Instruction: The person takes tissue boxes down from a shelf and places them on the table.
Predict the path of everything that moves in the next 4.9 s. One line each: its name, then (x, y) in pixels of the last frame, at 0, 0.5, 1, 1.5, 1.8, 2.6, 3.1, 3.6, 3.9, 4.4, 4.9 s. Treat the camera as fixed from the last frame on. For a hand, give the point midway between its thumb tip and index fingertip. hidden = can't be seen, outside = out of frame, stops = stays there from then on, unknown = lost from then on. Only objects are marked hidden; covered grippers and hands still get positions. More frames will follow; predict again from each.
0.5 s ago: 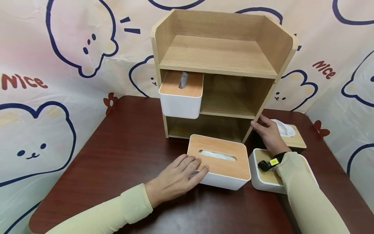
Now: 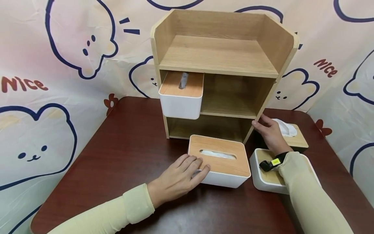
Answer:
left hand: (199, 169) (199, 169) (199, 169) (200, 169) (200, 170) (199, 169) (198, 169) (198, 170) (199, 171) (200, 176) (199, 176)

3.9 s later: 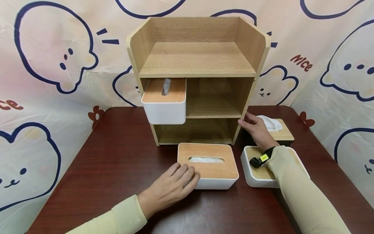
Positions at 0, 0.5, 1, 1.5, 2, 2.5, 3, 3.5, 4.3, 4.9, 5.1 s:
left hand: (189, 176) (191, 181) (190, 181) (176, 170) (178, 170) (178, 169) (181, 169) (180, 168) (181, 168) (176, 167) (174, 165)

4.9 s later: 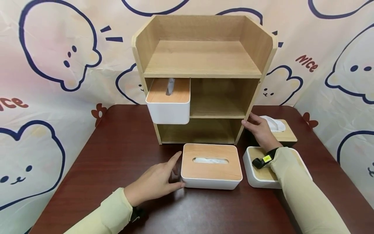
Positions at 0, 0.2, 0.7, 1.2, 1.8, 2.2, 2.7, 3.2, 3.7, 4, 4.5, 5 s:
left hand: (179, 167) (177, 164) (169, 144) (170, 126) (179, 115) (184, 114) (188, 110) (186, 109) (187, 110) (186, 106) (185, 101) (186, 101)

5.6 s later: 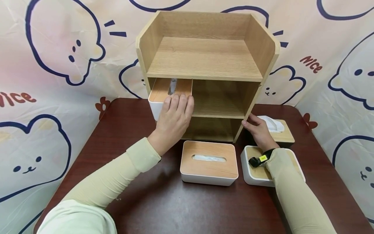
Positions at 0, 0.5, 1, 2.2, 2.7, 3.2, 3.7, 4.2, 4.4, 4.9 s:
white tissue box with wooden lid: (171, 97) (171, 97) (171, 97) (172, 97) (173, 97) (176, 98) (177, 97) stops
left hand: (185, 102) (184, 101) (184, 101) (183, 104) (183, 105) (183, 106) (181, 106) (180, 106) (179, 107) (177, 110)

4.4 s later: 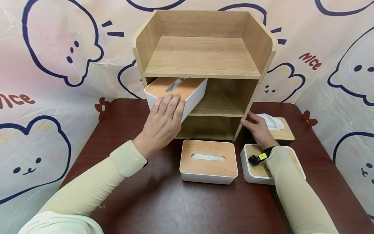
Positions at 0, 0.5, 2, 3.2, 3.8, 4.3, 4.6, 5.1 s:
white tissue box with wooden lid: (176, 96) (178, 96) (183, 97) (188, 99) (192, 102) (189, 103) (188, 103) (189, 108)
left hand: (177, 106) (174, 109) (171, 110) (169, 112) (168, 115) (167, 117) (165, 118) (164, 122)

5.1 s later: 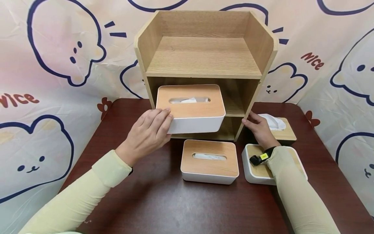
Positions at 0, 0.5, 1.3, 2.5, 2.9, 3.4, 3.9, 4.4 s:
white tissue box with wooden lid: (191, 107) (188, 110) (183, 113) (177, 120) (174, 122) (169, 125) (165, 128) (160, 130)
left hand: (166, 122) (163, 125) (157, 128) (151, 134) (148, 137) (144, 140) (140, 144) (135, 147)

